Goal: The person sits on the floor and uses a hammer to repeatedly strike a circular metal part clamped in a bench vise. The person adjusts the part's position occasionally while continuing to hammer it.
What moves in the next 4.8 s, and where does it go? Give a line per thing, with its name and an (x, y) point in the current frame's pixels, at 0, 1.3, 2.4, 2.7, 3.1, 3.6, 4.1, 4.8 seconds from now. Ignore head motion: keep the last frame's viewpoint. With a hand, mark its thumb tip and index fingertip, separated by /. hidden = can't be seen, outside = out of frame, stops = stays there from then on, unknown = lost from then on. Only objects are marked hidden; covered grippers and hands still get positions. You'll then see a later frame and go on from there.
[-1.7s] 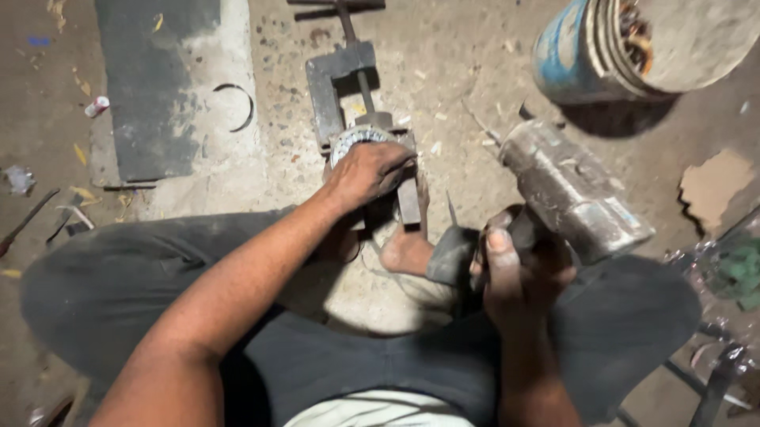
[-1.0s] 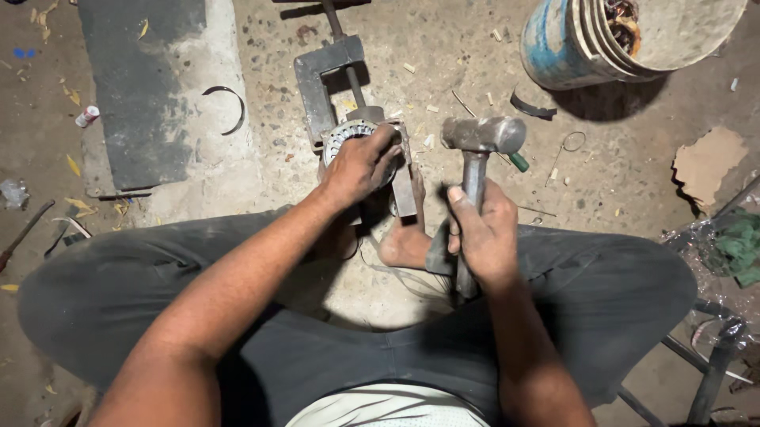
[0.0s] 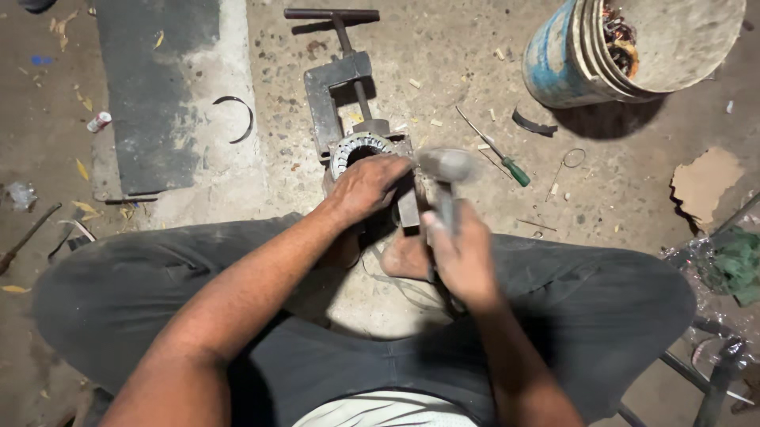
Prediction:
steel hammer with metal handle: (444, 197) (508, 202) (491, 184) (509, 193) (462, 183) (483, 178) (484, 190) (496, 198)
thin small metal pin: (414, 165) hidden hidden hidden hidden (408, 139) stops
left hand: (396, 183)/(409, 162) (353, 124)/(335, 120) (393, 150)/(392, 138) (387, 158)/(400, 143) (398, 143)/(388, 138) (397, 157)/(397, 145) (393, 161)/(402, 143) (391, 158)/(400, 143)
right hand: (442, 212)/(441, 219) (492, 225)/(475, 232) (470, 204)/(461, 218) (467, 212)/(465, 221) (440, 202)/(440, 213) (459, 198)/(456, 209) (459, 212)/(459, 229) (451, 205)/(455, 207)

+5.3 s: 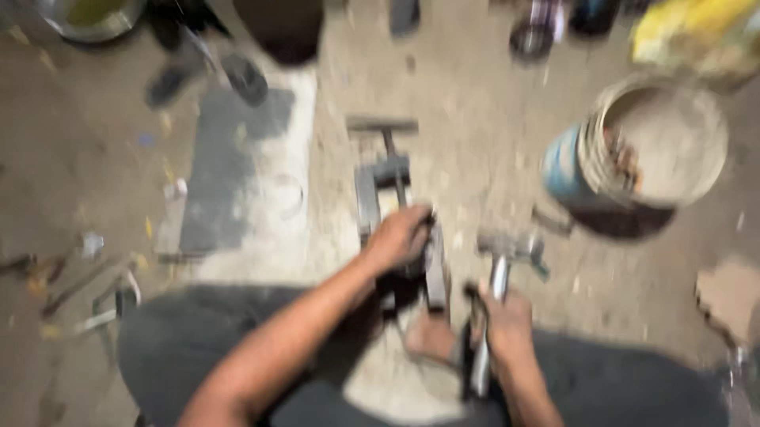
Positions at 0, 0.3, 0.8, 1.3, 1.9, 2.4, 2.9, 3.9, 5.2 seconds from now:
steel hammer with metal handle: (500, 279) (498, 263) (460, 262) (494, 286) (542, 265) (490, 265) (523, 266) (503, 270) (476, 264)
left hand: (422, 231)/(424, 218) (406, 234)/(396, 216) (386, 224)/(372, 214) (400, 199)/(397, 197) (419, 189)/(413, 196) (419, 196)/(418, 194) (426, 211)/(423, 205) (432, 228)/(422, 222) (431, 242)/(433, 235)
right hand: (476, 289)/(470, 302) (480, 282)/(478, 294) (457, 289)/(453, 297) (508, 325)/(482, 331) (537, 278)/(512, 284) (505, 295)/(483, 305) (531, 281)/(506, 290) (524, 283)/(491, 290) (462, 279)/(472, 290)

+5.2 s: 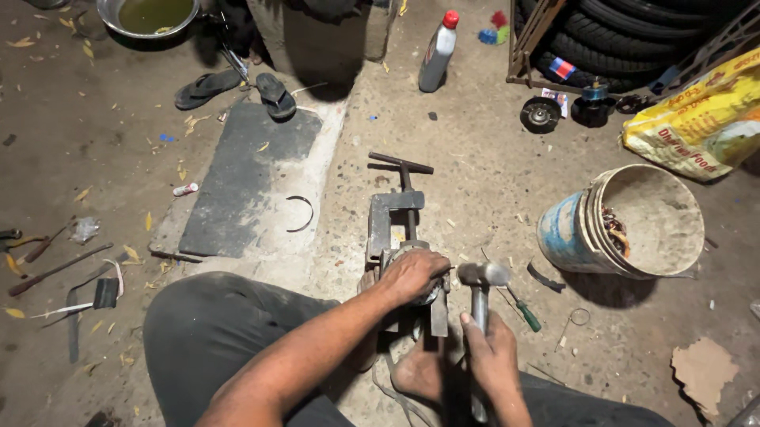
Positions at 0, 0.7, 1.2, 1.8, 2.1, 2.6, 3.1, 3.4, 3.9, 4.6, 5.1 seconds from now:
steel hammer with metal handle: (480, 302) (490, 307) (494, 309) (486, 308) (480, 297) (493, 304) (472, 291) (486, 307) (475, 294) (500, 306) (503, 306)
left hand: (436, 276)/(439, 269) (396, 260)/(394, 253) (415, 224)/(414, 226) (432, 262)/(433, 253) (425, 274)/(439, 260) (430, 268)/(435, 255) (419, 279)/(435, 267) (433, 259)/(427, 252) (422, 282)/(439, 266) (440, 269)/(436, 262) (433, 288)/(435, 277)

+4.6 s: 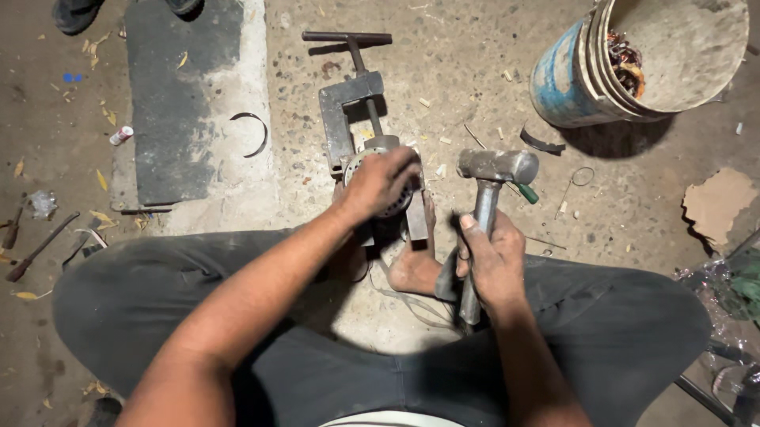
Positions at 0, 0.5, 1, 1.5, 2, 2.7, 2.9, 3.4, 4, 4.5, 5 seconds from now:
steel hammer with metal handle: (488, 199) (490, 199) (486, 196) (460, 205) (484, 207) (485, 205) (487, 204) (477, 205) (461, 197) (478, 199) (473, 195)
thin small metal pin: hidden hidden hidden (428, 179) (408, 153) (380, 119) (400, 115) hidden hidden hidden hidden
left hand: (418, 167)/(412, 160) (415, 190)/(415, 177) (419, 174)/(412, 167) (415, 194)/(417, 182) (387, 166)/(380, 143) (383, 138)/(369, 136) (402, 131)/(399, 133) (413, 159)/(405, 151) (405, 184)/(422, 166) stops
right hand: (465, 216)/(459, 223) (463, 221)/(462, 225) (464, 217)/(464, 225) (449, 225)/(453, 228) (463, 221)/(463, 232) (463, 225)/(464, 238) (465, 223)/(466, 237) (458, 223)/(457, 233) (444, 214)/(452, 225) (457, 217)/(462, 229) (453, 214)/(458, 226)

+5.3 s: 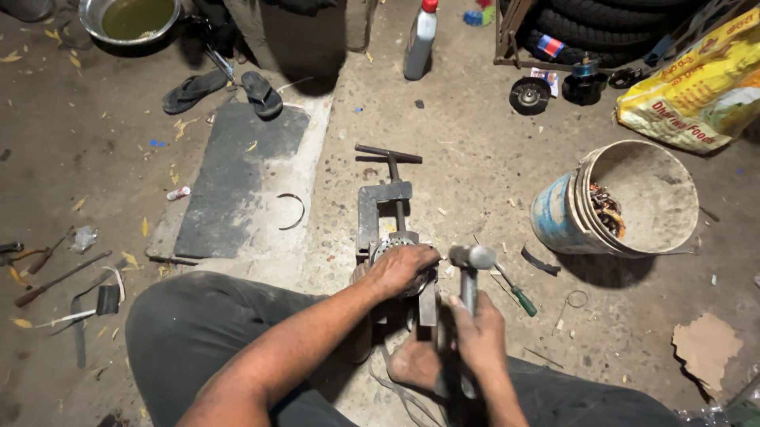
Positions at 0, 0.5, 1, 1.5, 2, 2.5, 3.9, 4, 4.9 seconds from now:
steel hammer with metal handle: (469, 285) (491, 287) (489, 288) (488, 282) (472, 287) (463, 289) (488, 288) stops
left hand: (420, 271)/(433, 257) (426, 260)/(428, 252) (433, 254)/(429, 243) (428, 261)/(430, 249) (429, 270)/(435, 261) (428, 272)/(436, 263) (432, 257)/(426, 248) (432, 256)/(426, 246) (429, 277)/(437, 266)
right hand: (454, 298)/(458, 307) (474, 296)/(468, 306) (471, 298)/(465, 307) (471, 300)/(469, 308) (456, 301)/(458, 311) (456, 300)/(463, 307) (472, 304)/(465, 313) (476, 296)/(468, 305) (466, 306)/(469, 313)

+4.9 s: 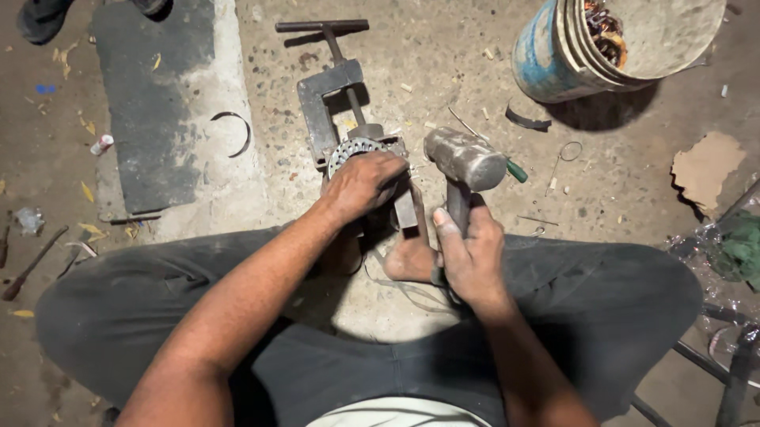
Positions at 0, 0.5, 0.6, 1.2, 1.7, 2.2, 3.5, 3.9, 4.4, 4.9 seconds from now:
steel hammer with metal handle: (460, 189) (457, 190) (456, 190) (438, 192) (458, 186) (462, 186) (455, 192) (423, 162) (420, 161) (464, 172)
left hand: (394, 184)/(401, 169) (400, 170)/(391, 161) (399, 172)/(388, 163) (394, 186)/(402, 168) (397, 184)/(396, 172) (399, 186)/(401, 173) (358, 131)/(353, 121) (367, 156)/(377, 135) (379, 160)/(387, 136) (362, 147)/(372, 128)
right hand: (435, 214)/(442, 220) (439, 209)/(444, 221) (437, 209)/(443, 221) (428, 215)/(438, 221) (439, 209)/(440, 217) (443, 213)/(448, 223) (437, 217)/(434, 221) (411, 190)/(419, 187) (414, 179)/(424, 185) (444, 200)/(441, 208)

